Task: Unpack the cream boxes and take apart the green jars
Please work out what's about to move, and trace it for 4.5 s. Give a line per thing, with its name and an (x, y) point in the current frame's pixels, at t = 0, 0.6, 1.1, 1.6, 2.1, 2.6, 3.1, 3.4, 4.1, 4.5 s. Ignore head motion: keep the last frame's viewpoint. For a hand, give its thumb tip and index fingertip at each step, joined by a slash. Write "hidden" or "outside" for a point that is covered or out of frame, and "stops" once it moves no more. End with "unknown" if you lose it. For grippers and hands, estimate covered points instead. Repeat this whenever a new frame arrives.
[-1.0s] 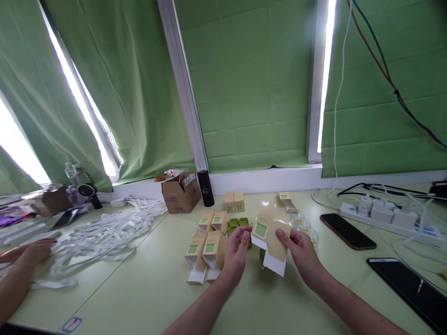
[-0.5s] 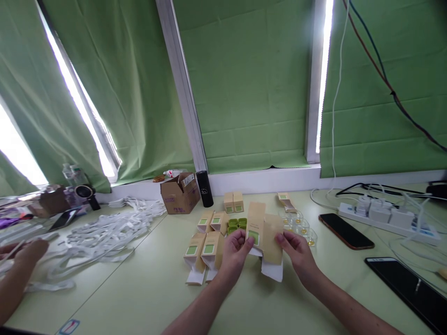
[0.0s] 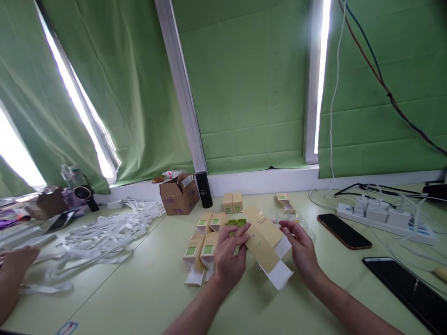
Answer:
flattened cream carton with green label: (267, 244) (250, 211) (254, 192) (265, 201) (269, 200) (274, 200) stops
clear glass jar: hidden (265, 264) (265, 264) (265, 264) (265, 264) (265, 264) (265, 264) (266, 263) (270, 245) (270, 241)
green square jar lid: hidden (265, 253) (265, 253) (265, 253) (265, 253) (265, 253) (265, 253) (266, 255) (269, 237) (265, 236)
left hand: (244, 240)/(250, 240) (239, 221)/(239, 224) (251, 192)/(248, 194) (263, 197)/(259, 195) unknown
right hand: (282, 226)/(280, 225) (280, 228)/(276, 228) (279, 228)/(275, 229) (280, 226)/(275, 227) (280, 226)/(274, 227) (280, 226)/(275, 226) (270, 242)/(269, 234) (273, 275)/(262, 245) (278, 239)/(270, 226) (272, 239)/(272, 225)

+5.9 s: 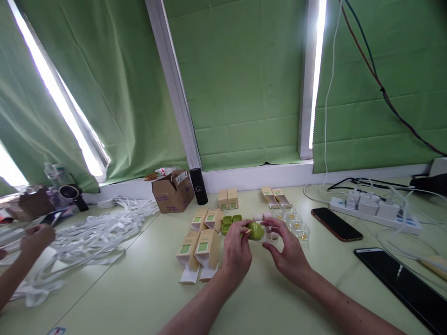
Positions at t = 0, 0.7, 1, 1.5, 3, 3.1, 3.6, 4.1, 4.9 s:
clear glass jar: (267, 234) (274, 212) (282, 220) (287, 233) hidden hidden hidden hidden hidden
green square jar lid: (256, 231) (242, 222) (242, 222) (245, 223) (253, 239) (254, 238) (260, 234) (260, 237) (254, 235)
white inner cap: hidden hidden hidden hidden (260, 237) (261, 235) (260, 226) (263, 232) (263, 235)
small gold lid ornament: (248, 232) (234, 220) (235, 220) hidden hidden hidden hidden hidden hidden
left hand: (246, 232)/(249, 235) (236, 218)/(234, 225) (238, 219)/(236, 225) (241, 219)/(237, 226) (253, 234)/(249, 235) (253, 232)/(250, 232) (252, 227)/(250, 226) (260, 234)/(257, 228) (258, 236)/(259, 227)
right hand: (265, 241)/(264, 222) (282, 220)/(280, 222) (292, 225)/(289, 229) (297, 231)/(293, 238) (266, 244)/(255, 233) (267, 242)/(258, 230) (265, 230)/(262, 230) (261, 239)/(260, 233) (265, 240)/(257, 227)

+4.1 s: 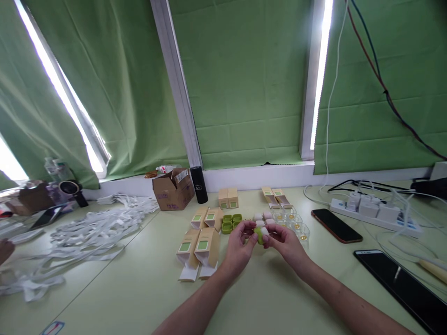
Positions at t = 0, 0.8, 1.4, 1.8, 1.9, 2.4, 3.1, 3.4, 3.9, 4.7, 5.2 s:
green square jar lid: (261, 236) (255, 234) (256, 234) (256, 234) (256, 234) (258, 233) (257, 229) (252, 225) (247, 221) stops
white inner cap: (264, 232) (263, 234) (264, 235) (264, 234) (264, 234) (265, 231) (277, 220) (276, 220) (279, 218) (263, 230) (261, 233)
left hand: (260, 234)/(257, 228) (258, 236)/(260, 226) (258, 236)/(260, 228) (257, 235)/(262, 226) (257, 235)/(262, 227) (261, 241)/(261, 225) (256, 235)/(253, 221) (251, 230)/(248, 216) (246, 226)/(241, 214) stops
right hand: (262, 238)/(260, 232) (265, 239)/(258, 226) (264, 241)/(258, 228) (265, 238)/(259, 228) (265, 238)/(258, 228) (267, 235)/(262, 226) (280, 218)/(272, 217) (282, 217)/(273, 217) (276, 219)/(276, 206) (267, 233)/(257, 226) (267, 235)/(259, 233)

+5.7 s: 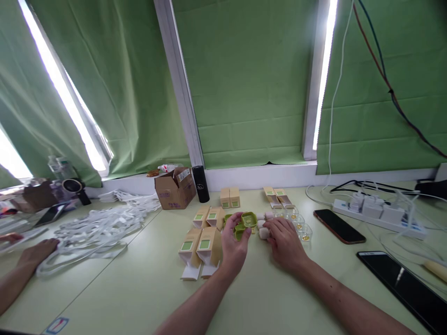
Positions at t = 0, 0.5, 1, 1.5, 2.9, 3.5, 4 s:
green square jar lid: (249, 220) (260, 226) (267, 229) (270, 232) (268, 237) (265, 235) (264, 233)
left hand: (250, 227)/(243, 215) (263, 235)/(252, 222) (264, 233)/(260, 228) (259, 234)/(261, 226) (263, 236)/(263, 240) (262, 238)/(261, 222) (261, 241)/(261, 225)
right hand: (273, 236)/(264, 229) (264, 239)/(267, 222) (269, 238)/(271, 224) (269, 239)/(269, 225) (267, 244)/(264, 228) (271, 241)/(259, 223) (276, 236)/(265, 226)

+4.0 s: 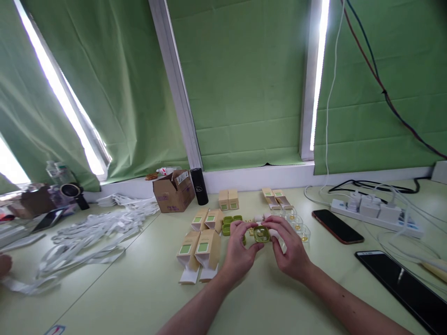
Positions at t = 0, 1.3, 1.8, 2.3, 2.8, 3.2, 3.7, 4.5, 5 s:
green square jar lid: (261, 234) (263, 238) (261, 236) (261, 234) (241, 222) (231, 218) (231, 217) (237, 217) (227, 212)
small gold lid ornament: (261, 234) hidden hidden hidden hidden hidden hidden (251, 233) (251, 233)
left hand: (259, 243)/(258, 227) (259, 243)/(263, 229) (258, 241)/(262, 227) (257, 240)/(260, 226) (241, 229)/(239, 215) (232, 221)/(229, 213) (231, 220)/(230, 218) (233, 215)/(234, 223) (226, 219)/(230, 220)
right hand: (273, 237)/(263, 227) (270, 235)/(265, 240) (268, 236)/(263, 241) (269, 237)/(263, 241) (269, 235)/(264, 237) (253, 230)/(251, 235) (249, 233)/(247, 237) (259, 257)/(256, 264) (259, 257)/(256, 264)

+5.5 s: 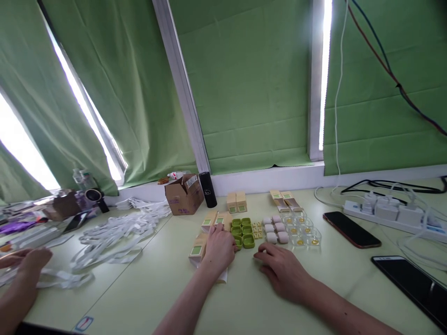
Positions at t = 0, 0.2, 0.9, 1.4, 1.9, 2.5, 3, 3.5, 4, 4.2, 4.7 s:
closed cream box: (232, 205) (232, 205) (232, 205) (232, 205) (232, 205) (233, 202) (234, 199) (263, 231) (267, 254) (268, 256) (269, 246)
left hand: (235, 245)/(235, 252) (235, 247)/(235, 253) (235, 246)/(234, 252) (233, 244)/(234, 245) (229, 212)/(231, 213) (240, 209)/(241, 201) (247, 208)/(246, 199) (256, 236)/(257, 222) (260, 264)/(261, 237) (259, 266)/(259, 234) (267, 258)/(260, 238)
right hand: (266, 265)/(255, 261) (265, 267)/(250, 256) (263, 268)/(248, 258) (262, 268)/(253, 268) (263, 277)/(262, 283) (262, 285)/(255, 276) (263, 274)/(257, 267) (281, 241)/(276, 224) (279, 248)/(275, 236) (281, 239)/(277, 232) (284, 235)/(279, 229)

